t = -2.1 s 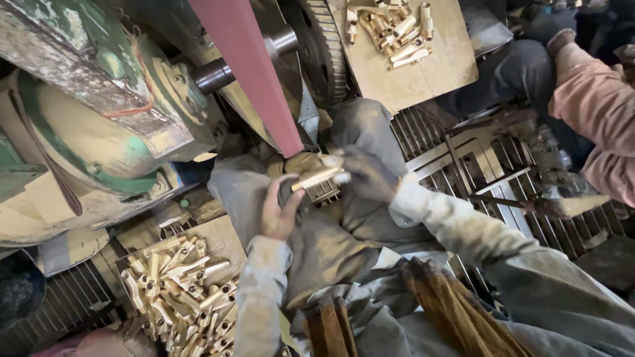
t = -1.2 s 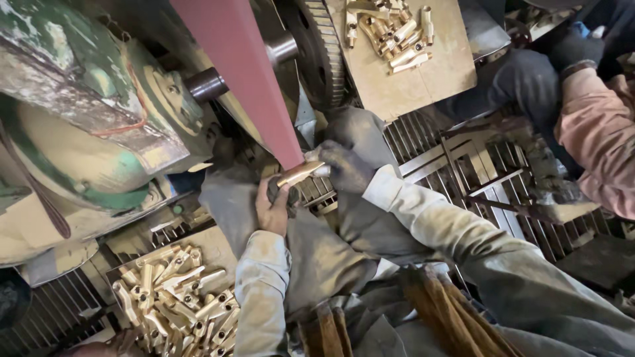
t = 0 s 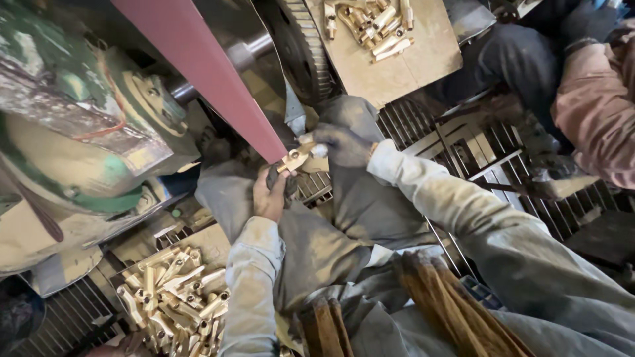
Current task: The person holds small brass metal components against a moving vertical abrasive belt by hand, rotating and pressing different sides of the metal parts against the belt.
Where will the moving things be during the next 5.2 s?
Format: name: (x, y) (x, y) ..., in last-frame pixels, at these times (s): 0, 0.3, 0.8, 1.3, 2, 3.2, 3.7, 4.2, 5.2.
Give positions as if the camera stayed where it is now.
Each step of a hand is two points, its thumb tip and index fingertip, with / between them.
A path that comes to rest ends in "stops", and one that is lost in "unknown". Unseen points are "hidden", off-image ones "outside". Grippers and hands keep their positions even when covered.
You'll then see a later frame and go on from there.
brass faucet part: (296, 158) (293, 155) (296, 151) (293, 159) (310, 177) (305, 149) (313, 182) (277, 164) (281, 157)
dark grip pad: (279, 179) (277, 174) (278, 175) (277, 176) (281, 204) (283, 164) (282, 203) (251, 185) (267, 176)
left hand: (287, 175)/(285, 165) (284, 166)/(286, 162) (282, 163)/(281, 156) (283, 169)/(284, 166) (290, 196)/(286, 185) (297, 165)/(295, 164) (281, 189)/(286, 184) (256, 175)/(256, 170) (270, 163)/(264, 166)
right hand: (317, 151)/(303, 144) (307, 145)/(300, 137) (304, 147)/(297, 140) (311, 151)/(299, 147) (332, 170)/(322, 152) (319, 136)/(309, 128) (338, 174)/(327, 162) (299, 151)/(297, 144) (289, 143)/(283, 141)

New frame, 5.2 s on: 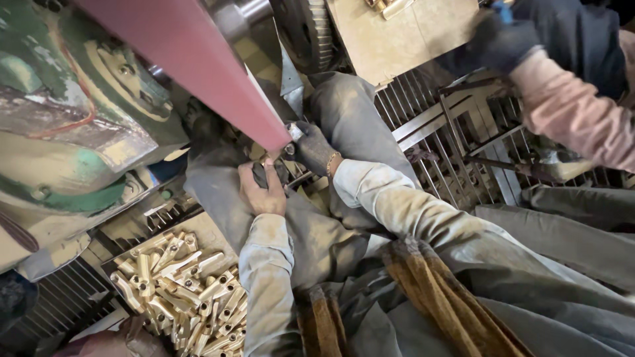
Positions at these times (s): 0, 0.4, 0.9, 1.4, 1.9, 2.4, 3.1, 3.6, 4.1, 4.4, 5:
brass faucet part: (279, 151) (279, 152) (313, 216) (322, 225) (297, 184) (285, 147) (291, 144) (303, 177) (268, 193) (260, 159) (265, 148)
dark grip pad: (265, 175) (274, 171) (280, 257) (302, 238) (265, 212) (261, 175) (273, 157) (286, 193) (241, 223) (232, 186) (245, 175)
left hand: (267, 160)/(261, 163) (277, 160)/(268, 161) (283, 241)/(277, 226) (311, 237)/(305, 220) (278, 203)/(269, 190) (258, 162)/(262, 159) (262, 145)/(270, 144) (276, 178)/(283, 177) (254, 209)/(243, 200) (240, 172)/(233, 168) (252, 160)/(243, 159)
right hand: (287, 133)/(280, 130) (280, 136)/(276, 137) (342, 197)/(330, 183) (320, 232)/(307, 218) (318, 179)/(305, 163) (301, 135)/(295, 128) (301, 133)/(298, 125) (318, 186)/(319, 163) (289, 181)/(280, 174) (277, 150)/(270, 150) (277, 139)/(272, 134)

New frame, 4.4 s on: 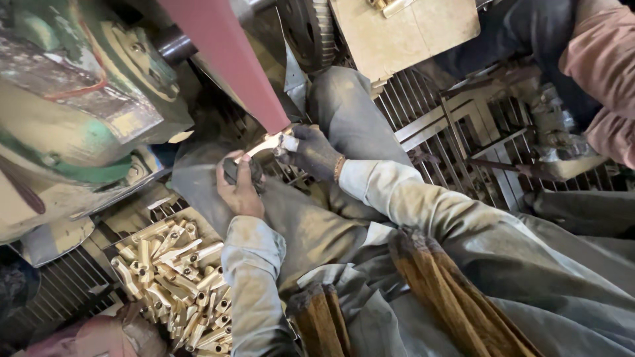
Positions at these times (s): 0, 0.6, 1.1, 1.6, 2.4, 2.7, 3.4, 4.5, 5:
brass faucet part: (266, 145) (270, 138) (273, 142) (296, 170) (424, 21) (419, 18) (406, 9) stops
brass faucet part: hidden hidden hidden hidden hidden hidden hidden (207, 269) (307, 211)
dark grip pad: (238, 171) (251, 162) (262, 160) (282, 208) (268, 205) (264, 191) (183, 251) (190, 304) (266, 237)
left hand: (246, 158)/(239, 153) (259, 147)/(250, 146) (271, 144)/(259, 145) (301, 189)/(281, 182) (268, 192)/(258, 185) (270, 186)/(255, 174) (189, 234)/(179, 257) (193, 288)/(185, 292) (281, 231)/(264, 213)
right hand: (283, 138)/(275, 138) (283, 130)/(278, 125) (282, 135)/(273, 135) (312, 156)/(300, 157) (423, 30)/(414, 34) (417, 29)/(428, 30) (391, 85)/(393, 85) (345, 162)/(340, 145) (333, 217)/(322, 194)

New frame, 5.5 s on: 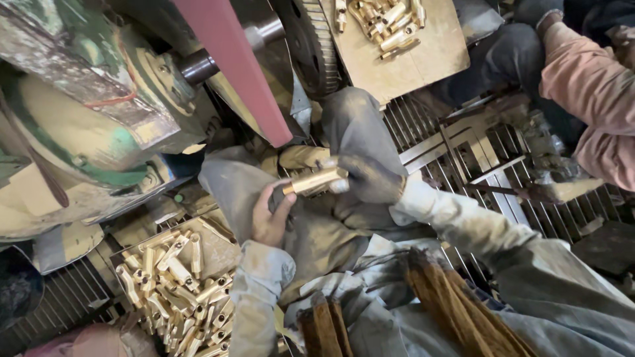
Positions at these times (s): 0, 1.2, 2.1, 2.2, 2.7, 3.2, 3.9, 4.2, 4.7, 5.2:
brass faucet part: (315, 180) (295, 146) (291, 146) (291, 148) (294, 151) (308, 188) (313, 191) (307, 163) (295, 140) (296, 139)
dark grip pad: (279, 200) (277, 161) (270, 167) (270, 167) (276, 166) (268, 208) (270, 211) (276, 186) (277, 159) (277, 160)
left hand: (292, 197)/(289, 183) (285, 155)/(281, 150) (279, 160)/(272, 154) (278, 160)/(271, 153) (284, 159)/(279, 155) (283, 200)/(278, 186) (286, 203)/(282, 193) (287, 179)/(285, 173) (284, 152)/(282, 147) (283, 149)/(282, 142)
right hand: (330, 187)/(322, 164) (310, 144)/(306, 130) (311, 150)/(299, 128) (314, 150)/(297, 127) (307, 145)/(303, 136) (338, 201)/(322, 170) (339, 188)/(322, 181) (332, 162)/(318, 146) (312, 128)/(302, 123) (308, 138)/(303, 130)

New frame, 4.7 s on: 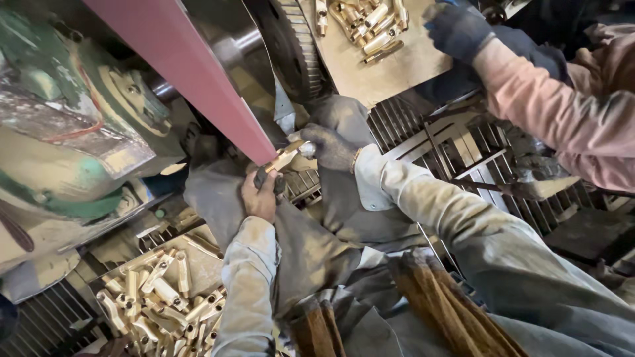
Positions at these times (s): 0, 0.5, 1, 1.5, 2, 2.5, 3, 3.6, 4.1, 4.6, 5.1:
brass faucet part: (285, 159) (286, 157) (283, 164) (300, 181) (288, 155) (288, 152) (286, 159) (273, 188) (268, 165) stops
dark grip pad: (267, 179) (267, 182) (264, 185) (269, 210) (266, 179) (269, 169) (279, 173) (243, 219) (244, 187) (250, 184) (257, 183)
left hand: (274, 172)/(271, 166) (273, 169)/(271, 161) (271, 175)/(270, 173) (283, 203)/(276, 192) (267, 167)/(270, 166) (274, 164)/(277, 160) (286, 169)/(289, 167) (249, 207)/(244, 199) (248, 177)/(245, 174) (253, 172)/(249, 172) (263, 171)/(254, 172)
right hand: (302, 146)/(291, 141) (299, 155)/(293, 146) (300, 160)/(295, 150) (323, 166)/(310, 158) (301, 136)/(297, 136) (302, 140)/(297, 134) (301, 158)/(295, 141) (298, 179)/(291, 164) (289, 148)/(284, 144) (282, 142)/(276, 142) (275, 146)/(272, 148)

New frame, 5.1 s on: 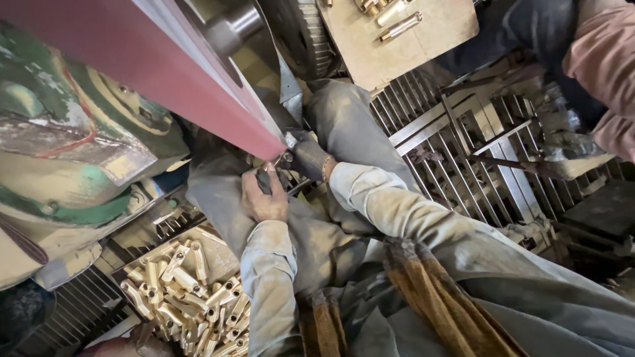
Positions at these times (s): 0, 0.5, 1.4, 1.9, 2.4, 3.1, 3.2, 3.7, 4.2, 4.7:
brass faucet part: (277, 160) (299, 222) (305, 211) (283, 158) (288, 148) (296, 152) (301, 173) (265, 192) (262, 161) (266, 161)
dark grip pad: (267, 180) (280, 270) (281, 235) (258, 185) (259, 173) (283, 163) (289, 192) (236, 225) (237, 185) (249, 183)
left hand: (272, 167)/(262, 169) (289, 246)/(271, 238) (296, 227)/(279, 213) (262, 174)/(261, 170) (252, 160)/(263, 158) (273, 157)/(284, 166) (280, 180)/(287, 188) (245, 213)/(233, 203) (244, 171)/(238, 169) (256, 166)/(247, 169)
right hand: (284, 137)/(280, 139) (323, 198)/(307, 192) (324, 212)/(318, 193) (299, 151)/(288, 142) (297, 143)/(291, 139) (292, 166)/(297, 151) (305, 185)/(305, 168) (284, 184)/(274, 174) (278, 154)/(274, 155) (277, 148)/(271, 146)

